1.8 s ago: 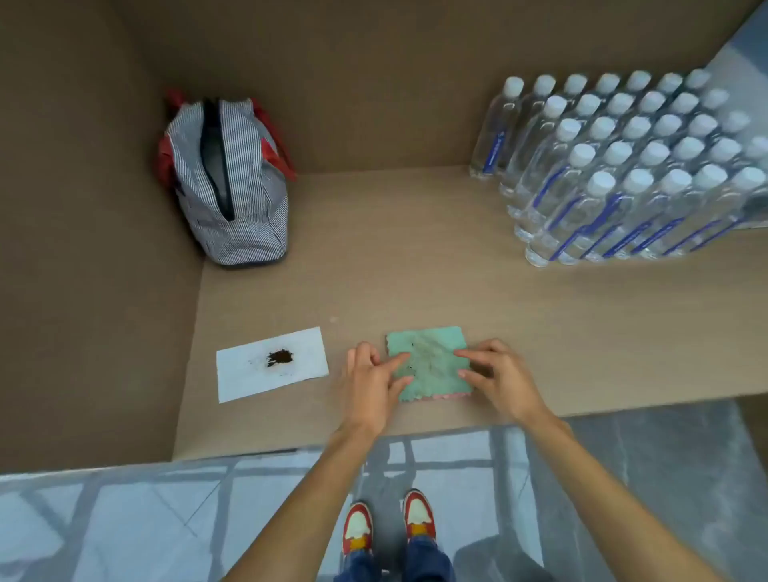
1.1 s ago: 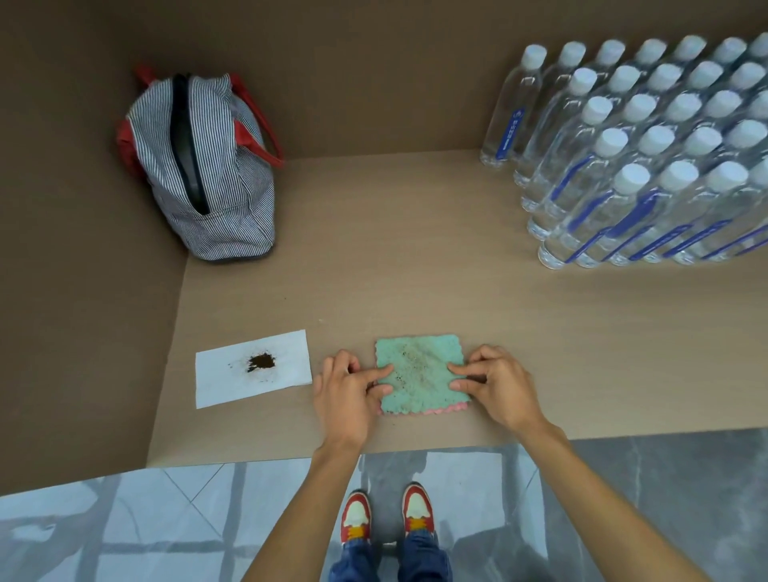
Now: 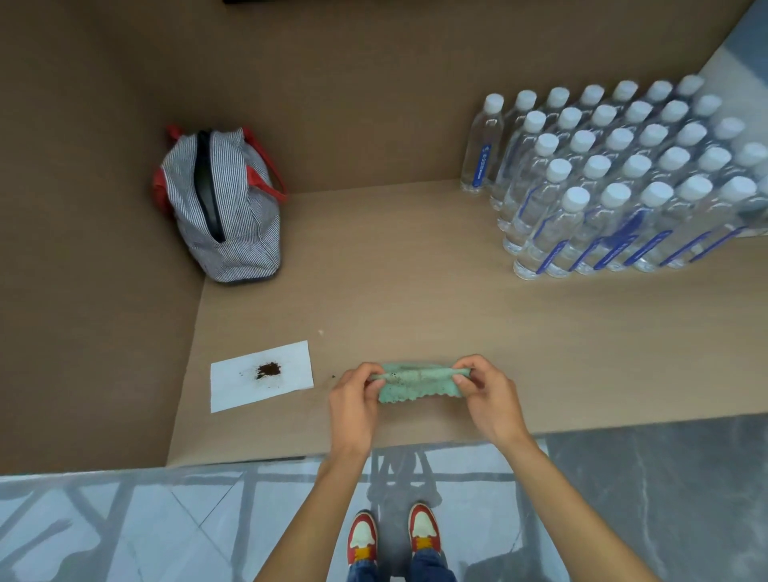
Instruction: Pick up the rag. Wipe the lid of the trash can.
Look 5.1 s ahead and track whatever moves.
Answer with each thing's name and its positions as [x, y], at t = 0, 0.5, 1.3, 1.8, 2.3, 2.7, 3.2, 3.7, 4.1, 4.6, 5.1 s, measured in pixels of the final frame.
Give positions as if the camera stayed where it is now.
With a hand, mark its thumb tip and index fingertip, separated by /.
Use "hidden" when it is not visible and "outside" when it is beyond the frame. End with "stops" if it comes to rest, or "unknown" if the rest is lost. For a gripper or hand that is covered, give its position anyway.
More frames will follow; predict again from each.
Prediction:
green rag: [419, 382] [493, 422] outside outside outside outside outside outside outside outside outside
left hand: [380, 380]/[385, 380] [432, 411]/[443, 410] outside outside outside outside outside outside outside outside outside
right hand: [456, 379]/[451, 375] [541, 437]/[541, 427] outside outside outside outside outside outside outside outside outside

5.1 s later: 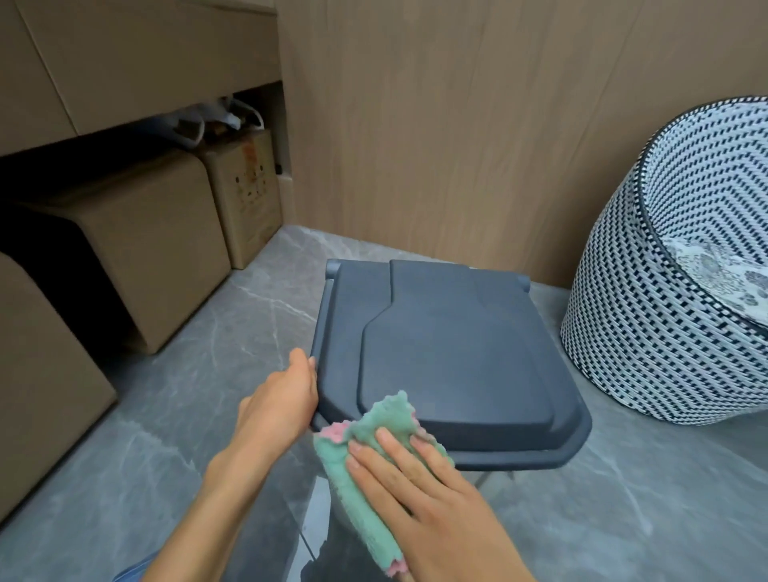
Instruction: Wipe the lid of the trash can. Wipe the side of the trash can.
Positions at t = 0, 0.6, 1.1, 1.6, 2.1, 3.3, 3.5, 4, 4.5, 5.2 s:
green rag: [372, 466] [529, 478] [600, 501] [631, 562] outside [445, 483] [444, 491] [433, 486] [438, 505] [434, 490]
left hand: [311, 355]/[301, 381] [312, 357]/[301, 386] [309, 357]/[300, 387] [320, 299]/[331, 308] [455, 350]/[475, 355] [450, 389]/[480, 355] [450, 394]/[479, 355] [455, 400]/[483, 360] [459, 396]/[483, 356] [457, 392]/[483, 352]
right hand: [368, 525]/[359, 466] [534, 534]/[507, 462] [605, 535]/[577, 473] [661, 514]/[615, 528] outside [427, 485]/[449, 453] [429, 482]/[467, 488] [404, 481]/[446, 462] [437, 491]/[442, 485] [409, 480]/[445, 478]

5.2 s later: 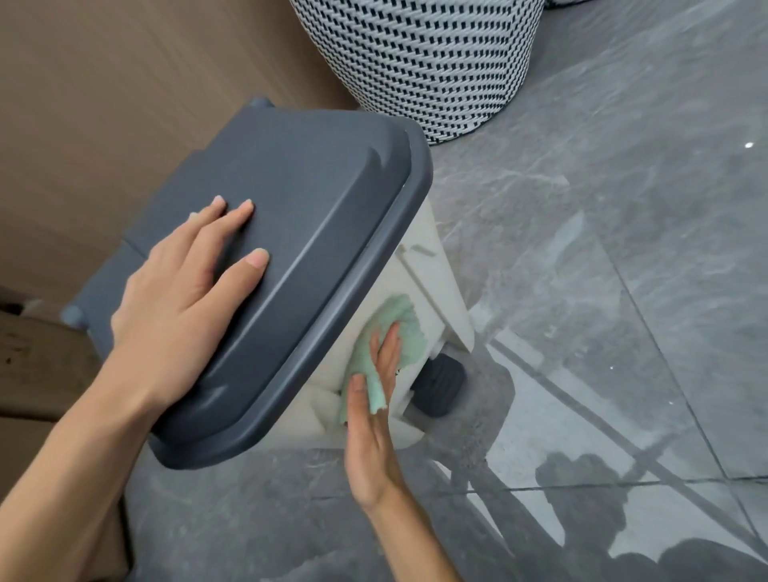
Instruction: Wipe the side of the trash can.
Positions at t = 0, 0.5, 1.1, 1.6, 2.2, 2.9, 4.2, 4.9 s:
green rag: [383, 352] [385, 327] [427, 349] [502, 268] [530, 36] [450, 73] [370, 147] [428, 228]
left hand: [248, 249]/[248, 187] [249, 250]/[251, 188] [252, 248]/[252, 197] [249, 222]/[248, 189] [322, 86]/[291, 98] [297, 85]/[271, 106] [298, 87]/[275, 97] [300, 92]/[272, 110]
right hand: [353, 375]/[380, 331] [354, 348]/[376, 297] [413, 342]/[413, 343] [515, 252]/[469, 245] outside/[485, 76] [438, 44]/[433, 102] [374, 143]/[357, 149] [416, 214]/[413, 238]

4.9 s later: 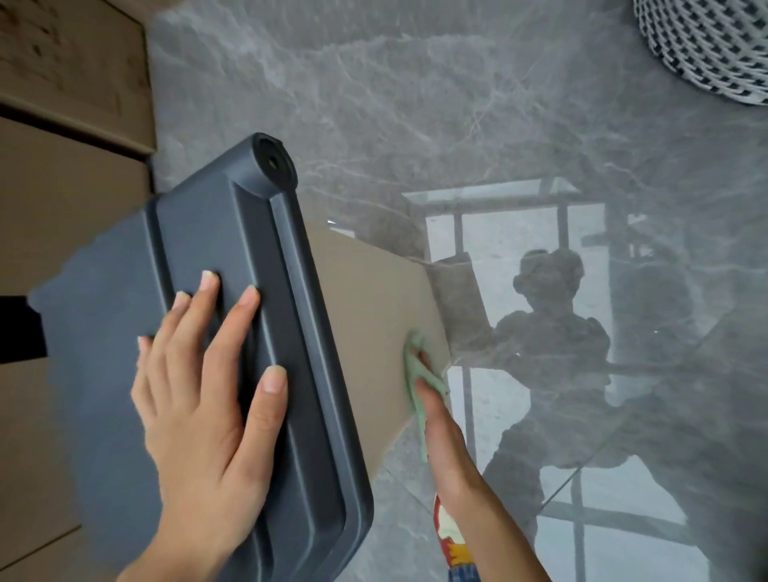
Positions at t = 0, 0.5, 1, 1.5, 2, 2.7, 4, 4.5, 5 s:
green rag: [422, 384] [360, 260] [412, 322] [378, 328] [474, 440] [562, 128] [261, 249] [343, 249] [283, 245]
left hand: [266, 362]/[244, 287] [269, 360]/[248, 284] [267, 360]/[248, 290] [269, 364]/[246, 286] [266, 367]/[246, 294] [269, 368]/[256, 306] [115, 242]/[78, 292] [92, 230]/[74, 295] [111, 242]/[73, 293]
right hand: [416, 377]/[415, 354] [358, 257]/[354, 223] [401, 313]/[407, 300] [367, 335]/[368, 290] [477, 413]/[467, 412] [564, 48]/[525, 151] [276, 239]/[261, 253] [334, 254]/[347, 264] [282, 244]/[277, 257]

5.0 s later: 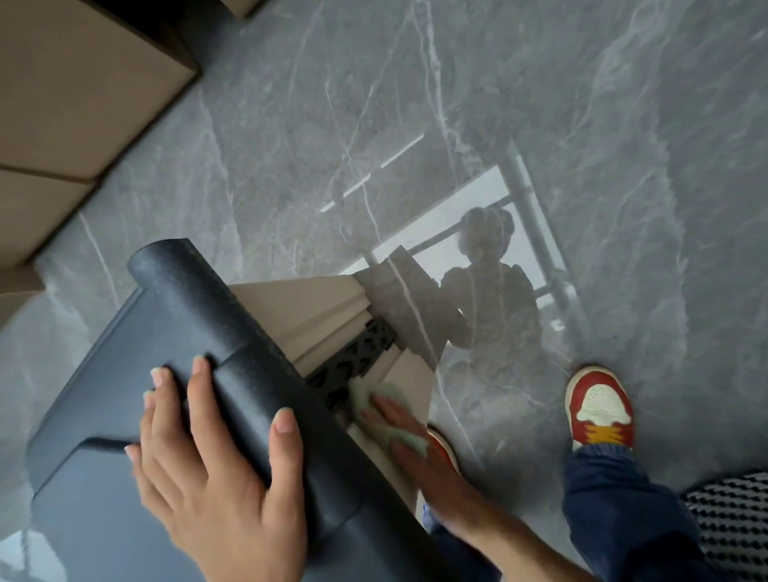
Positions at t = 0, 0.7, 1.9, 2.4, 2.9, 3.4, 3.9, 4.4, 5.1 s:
green rag: [384, 418] [296, 347] [292, 291] [390, 306] [376, 242] [281, 190] [174, 205] [160, 328] [191, 300]
left hand: [280, 414]/[195, 369] [283, 397]/[209, 364] [278, 419]/[213, 378] [281, 410]/[209, 376] [246, 417]/[202, 377] [252, 417]/[232, 371] [96, 345]/[67, 402] [95, 369]/[80, 416] [87, 364]/[77, 407]
right hand: [384, 438]/[370, 401] [292, 369]/[260, 366] [292, 304]/[277, 271] [385, 290]/[389, 296] [337, 207]/[372, 246] [232, 155]/[284, 192] [128, 191]/[192, 215] [178, 322]/[145, 345] [180, 297]/[194, 313]

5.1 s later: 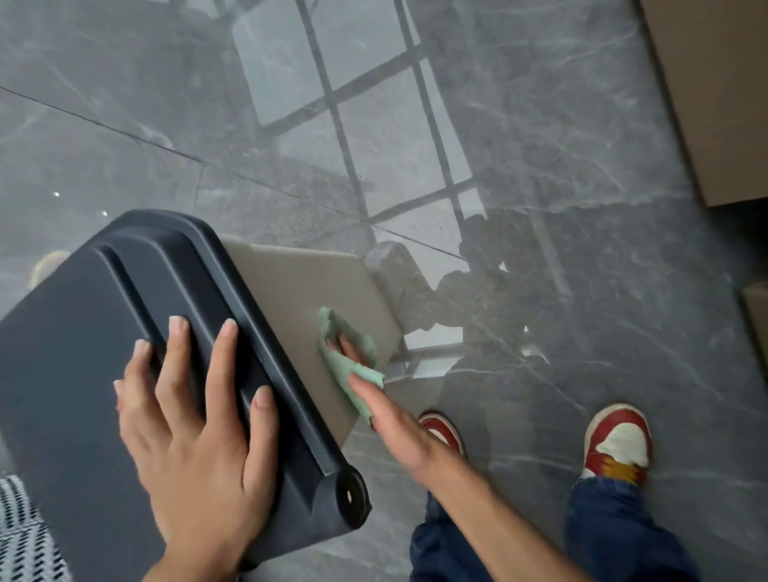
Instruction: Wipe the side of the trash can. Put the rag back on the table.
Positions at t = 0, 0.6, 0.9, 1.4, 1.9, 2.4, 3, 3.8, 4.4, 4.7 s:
green rag: [349, 360] [369, 302] [346, 323] [347, 328] [434, 365] outside hidden hidden hidden hidden
left hand: [253, 388]/[214, 329] [254, 388]/[219, 331] [255, 388]/[218, 331] [253, 386]/[217, 331] [255, 390]/[219, 331] [258, 413]/[234, 332] unknown
right hand: [348, 373]/[341, 336] [348, 300]/[358, 300] [337, 329]/[333, 298] [342, 348]/[339, 313] [439, 358]/[434, 355] outside/[731, 304] unknown

